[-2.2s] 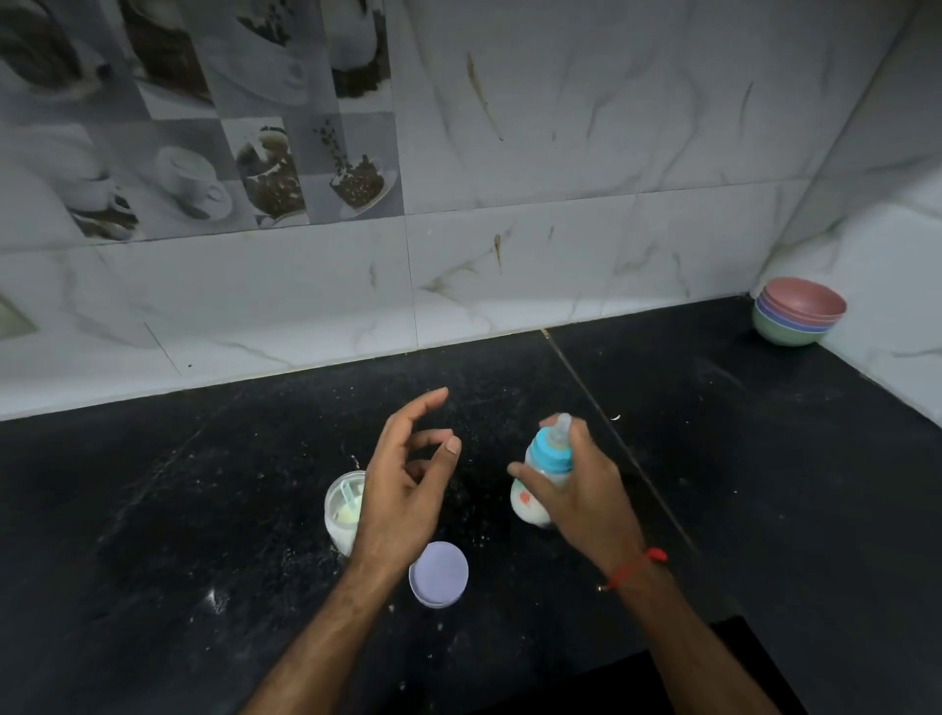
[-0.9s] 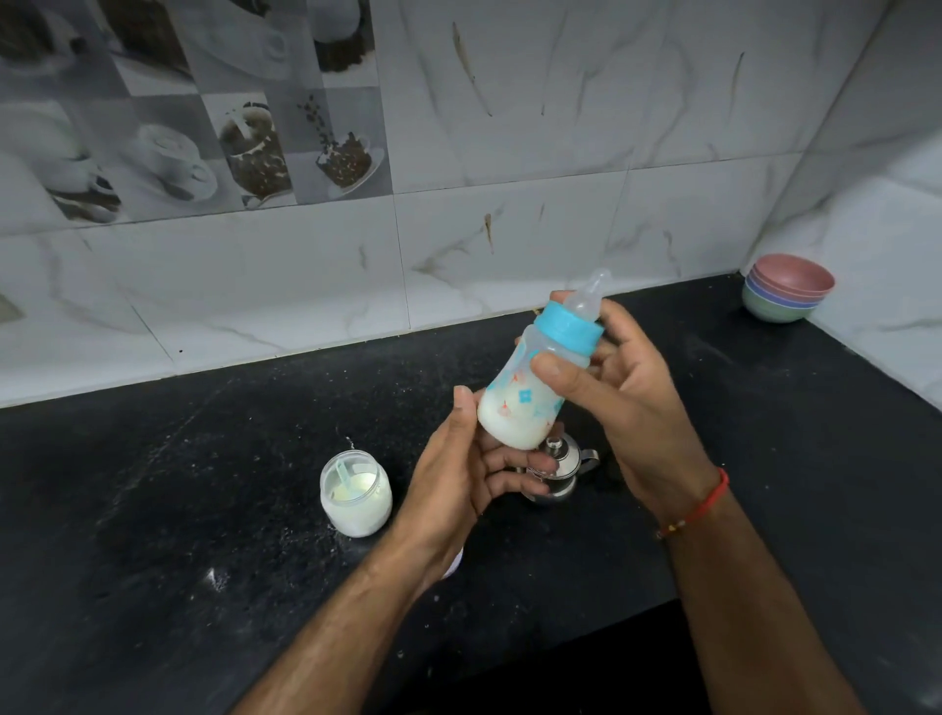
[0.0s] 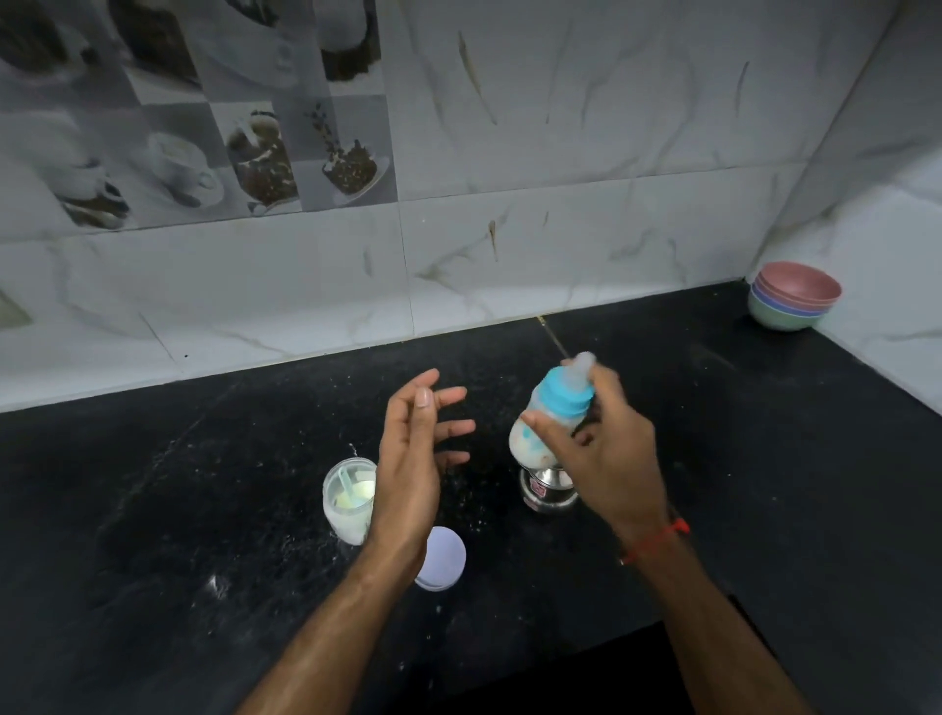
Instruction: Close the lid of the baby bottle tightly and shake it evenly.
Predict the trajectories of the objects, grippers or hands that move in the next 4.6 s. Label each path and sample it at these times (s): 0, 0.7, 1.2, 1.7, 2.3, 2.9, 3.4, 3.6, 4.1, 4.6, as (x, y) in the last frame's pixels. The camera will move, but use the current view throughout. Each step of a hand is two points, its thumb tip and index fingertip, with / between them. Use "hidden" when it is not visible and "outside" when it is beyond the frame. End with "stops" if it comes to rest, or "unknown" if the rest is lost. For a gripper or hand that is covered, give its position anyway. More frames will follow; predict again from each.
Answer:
baby bottle with blue collar: (551, 416) (538, 426) (532, 416) (525, 418) (522, 429) (631, 337) (609, 348) (541, 409) (571, 371) (569, 370)
left hand: (422, 393)/(436, 371) (428, 397)/(436, 372) (441, 401)/(464, 392) (468, 403)/(521, 428) (421, 402)/(434, 384) (410, 403)/(422, 386) (416, 395)/(432, 380) (419, 395)/(434, 378) (419, 399)/(435, 383) (417, 400)/(437, 387)
right hand: (529, 413)/(566, 366) (517, 429)/(546, 383) (515, 414)/(549, 369) (524, 393)/(527, 354) (493, 434)/(533, 374) (611, 342)/(675, 301) (588, 353)/(646, 306) (520, 417)/(550, 357) (555, 371)/(598, 323) (556, 373)/(590, 317)

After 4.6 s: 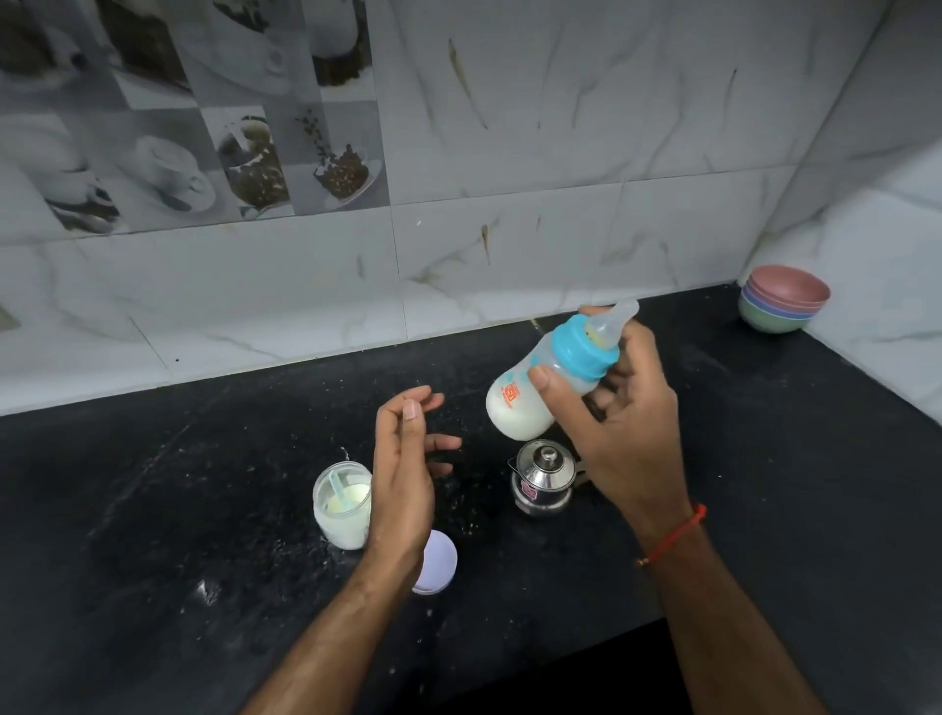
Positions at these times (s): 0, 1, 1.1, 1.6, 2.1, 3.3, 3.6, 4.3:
baby bottle with blue collar: (555, 373) (540, 383) (557, 362) (573, 355) (558, 353) (531, 408) (518, 392) (523, 393)
left hand: (406, 404)/(426, 390) (402, 386)/(426, 375) (407, 384)/(429, 374) (409, 390)/(431, 379) (411, 385)/(434, 375) (451, 398)/(468, 390) (476, 401)/(503, 407) (457, 394)/(528, 413)
right hand: (542, 377)/(576, 321) (524, 379)/(561, 333) (540, 360)/(584, 316) (548, 359)/(604, 311) (543, 350)/(590, 304) (515, 397)/(550, 360) (538, 356)/(530, 332) (529, 370)/(531, 328)

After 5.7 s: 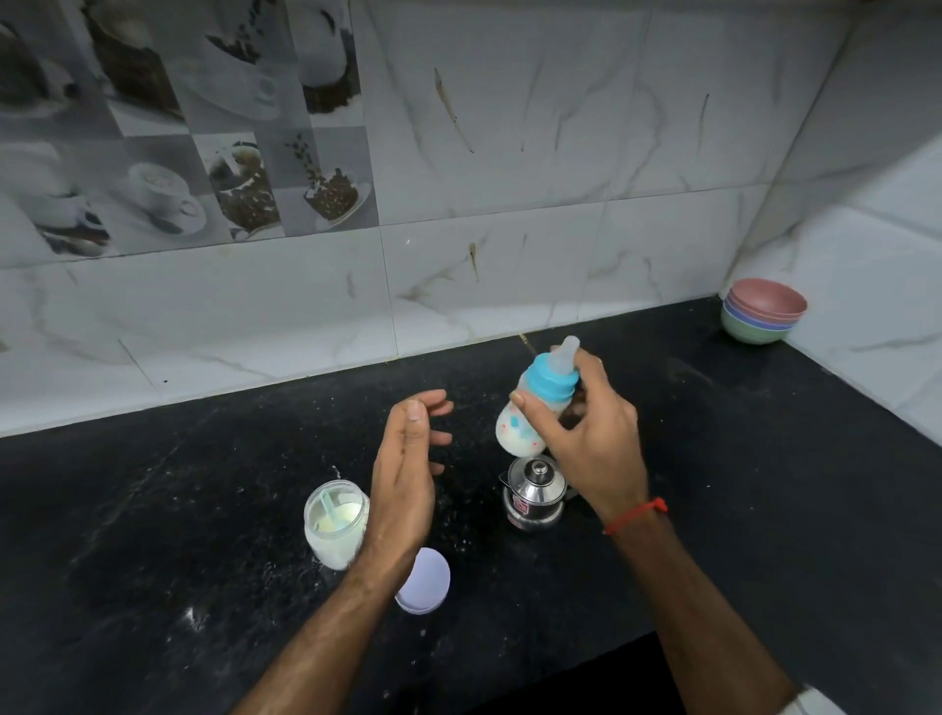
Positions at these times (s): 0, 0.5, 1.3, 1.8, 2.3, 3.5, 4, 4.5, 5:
baby bottle with blue collar: (537, 401) (521, 416) (530, 365) (552, 366) (596, 352) (574, 335) (532, 395) (517, 412) (505, 416)
left hand: (409, 406)/(442, 393) (442, 413)/(467, 405) (423, 381)/(494, 401) (419, 385)/(457, 395) (420, 391)/(460, 395) (436, 391)/(493, 400) (422, 390)/(471, 392) (497, 423)/(496, 400) (502, 442)/(502, 410)
right hand: (520, 394)/(554, 351) (504, 409)/(533, 370) (544, 343)/(568, 303) (549, 353)/(586, 321) (589, 353)/(634, 322) (576, 312)/(619, 282) (510, 381)/(552, 336) (490, 406)/(536, 362) (521, 368)/(497, 368)

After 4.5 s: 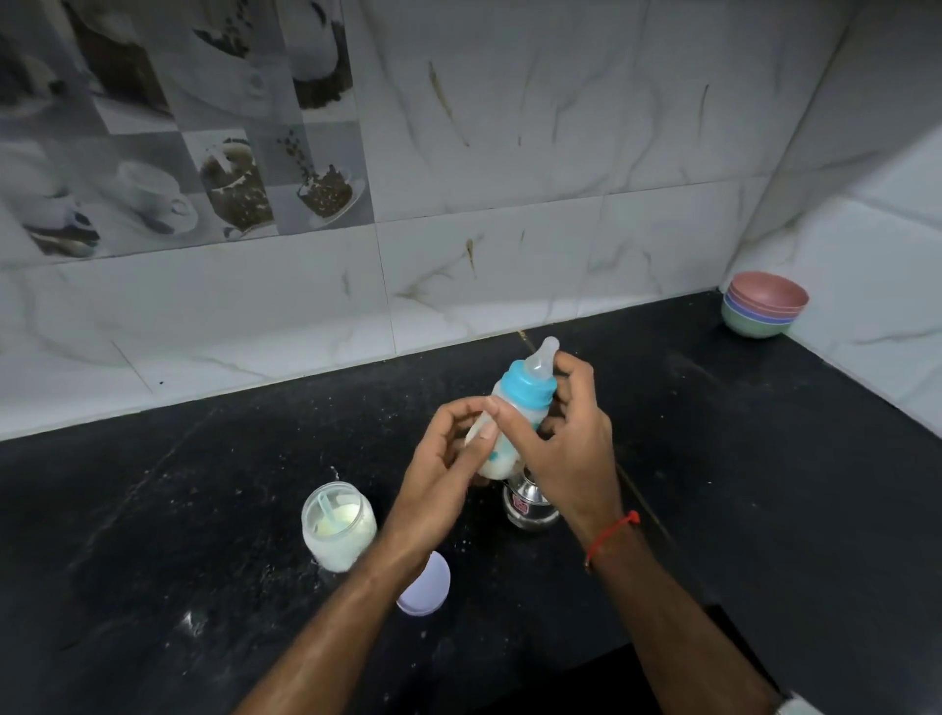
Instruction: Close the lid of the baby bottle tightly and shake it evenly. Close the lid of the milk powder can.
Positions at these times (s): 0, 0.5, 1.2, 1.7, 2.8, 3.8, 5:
baby bottle with blue collar: (515, 413) (503, 417) (522, 383) (555, 372) (535, 312) (477, 400) (437, 454)
left hand: (495, 424)/(493, 401) (500, 444)/(500, 410) (423, 372)/(526, 380) (451, 369)/(527, 376) (480, 334)/(534, 350) (444, 410)/(457, 392) (378, 548)/(303, 483)
right hand: (487, 407)/(534, 361) (518, 368)/(494, 367) (548, 298)/(516, 337) (575, 300)/(525, 340) (534, 202)/(511, 255) (456, 392)/(457, 350) (397, 547)/(401, 485)

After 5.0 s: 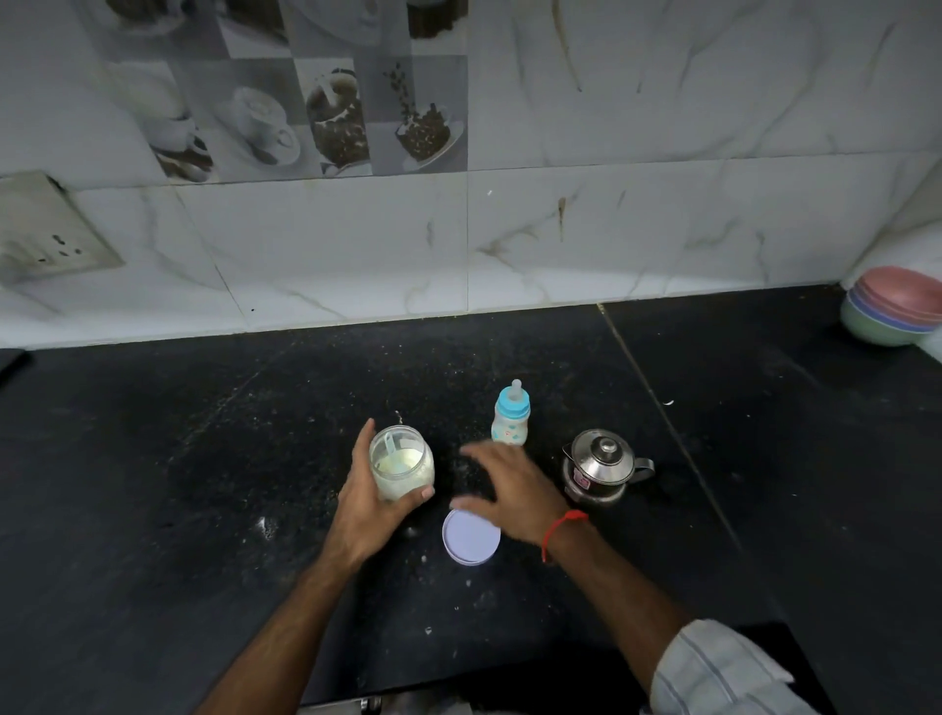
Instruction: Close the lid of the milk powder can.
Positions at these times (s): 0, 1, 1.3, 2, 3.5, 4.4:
clear milk powder jar: (400, 464) (431, 499) (431, 501) (436, 487) (448, 504) (417, 419)
round lavender lid: (471, 535) (436, 476) (435, 477) (442, 454) (487, 483) (412, 398)
left hand: (436, 495)/(372, 422) (457, 527)/(398, 440) (456, 522)/(396, 439) (472, 507)/(418, 410) (490, 550)/(493, 430) (443, 436)/(392, 388)
right hand: (453, 498)/(464, 440) (421, 507)/(428, 457) (410, 501)/(426, 454) (411, 484)/(453, 397) (465, 479)/(469, 439) (570, 467)/(598, 418)

